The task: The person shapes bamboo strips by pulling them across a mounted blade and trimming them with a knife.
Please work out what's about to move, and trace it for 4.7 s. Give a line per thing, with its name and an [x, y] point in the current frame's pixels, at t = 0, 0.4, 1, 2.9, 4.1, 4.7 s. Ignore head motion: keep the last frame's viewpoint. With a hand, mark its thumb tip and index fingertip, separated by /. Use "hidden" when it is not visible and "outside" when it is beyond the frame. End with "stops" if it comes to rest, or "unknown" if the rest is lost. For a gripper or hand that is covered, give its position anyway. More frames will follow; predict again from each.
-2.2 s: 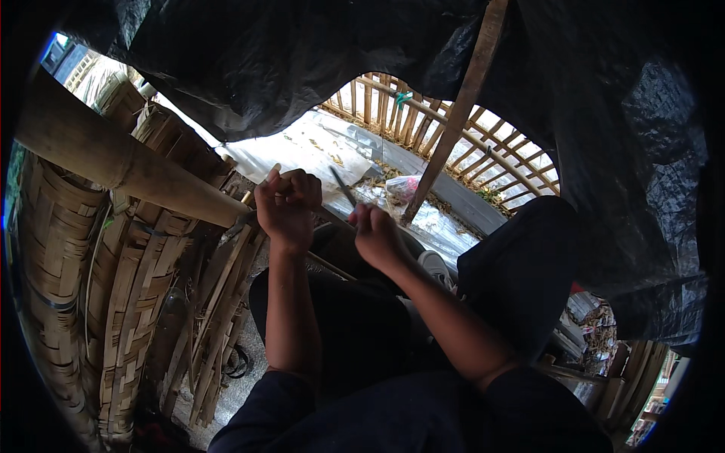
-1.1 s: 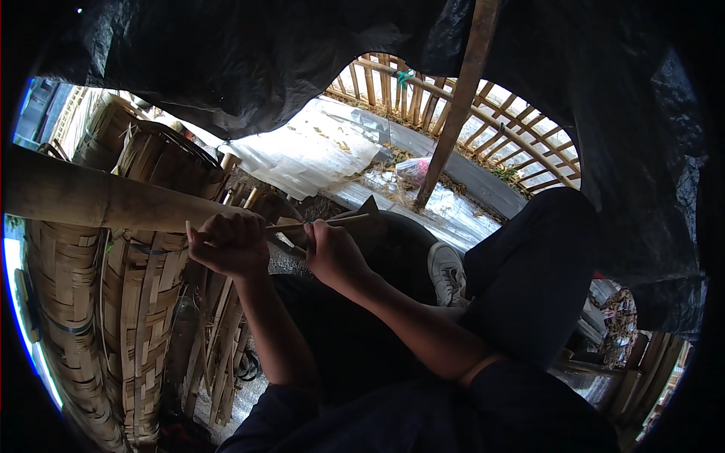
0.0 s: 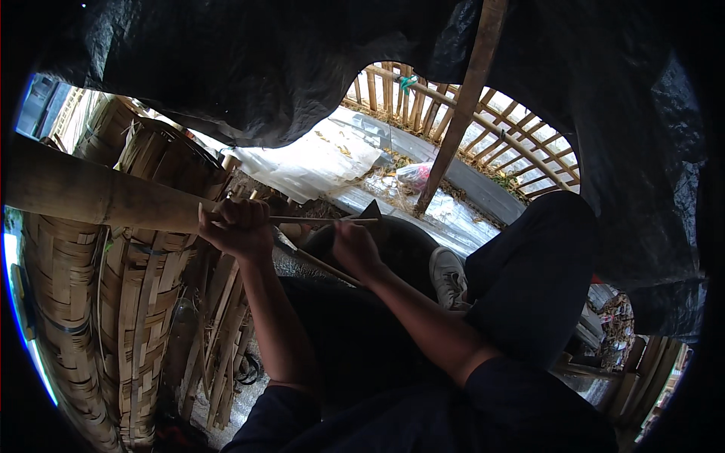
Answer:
small knife: [334, 220] [331, 220] [325, 220] [347, 217] [324, 216] [304, 207]
right hand: [341, 227]/[344, 233] [358, 226]/[362, 229] [336, 229]/[338, 233] [352, 228]/[353, 227] [325, 224]/[329, 229] [315, 222]/[319, 230]

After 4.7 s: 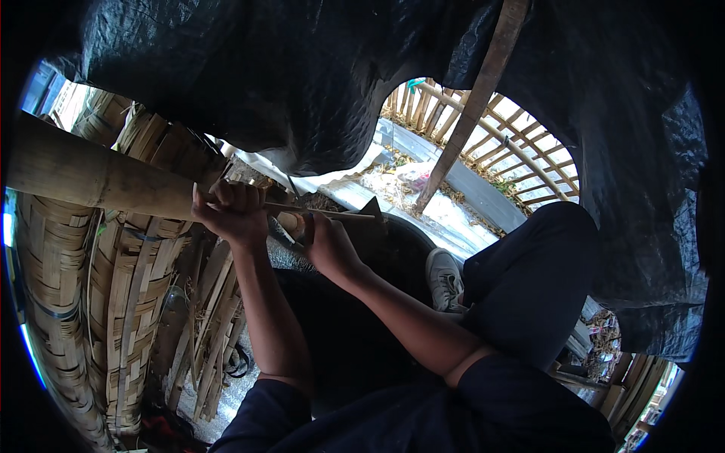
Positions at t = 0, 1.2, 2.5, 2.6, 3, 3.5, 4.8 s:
small knife: [301, 203] [308, 217] [307, 212] [308, 213] [301, 210] [321, 212] [335, 208]
right hand: [311, 219]/[315, 226] [314, 224]/[319, 233] [317, 225]/[322, 232] [318, 225]/[321, 229] [311, 222]/[310, 230] [323, 224]/[327, 224] [342, 214]/[343, 222]

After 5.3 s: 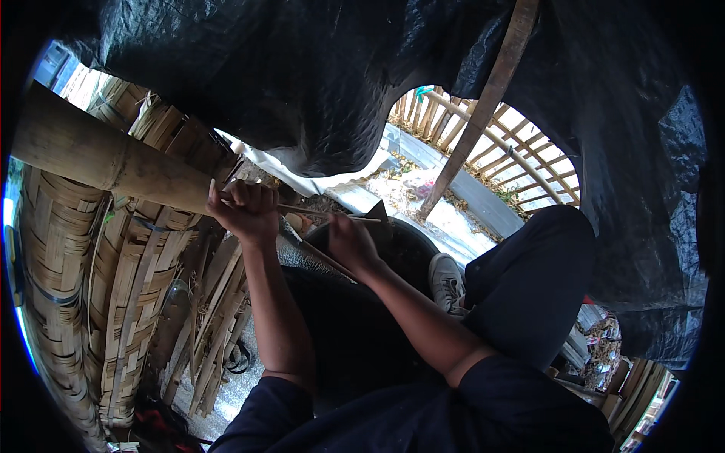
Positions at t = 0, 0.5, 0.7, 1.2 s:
small knife: [332, 211] [315, 210] [365, 218] [333, 207]
right hand: [332, 218]/[334, 228] [324, 223]/[325, 229] [360, 225]/[362, 228] [333, 220]/[338, 231]

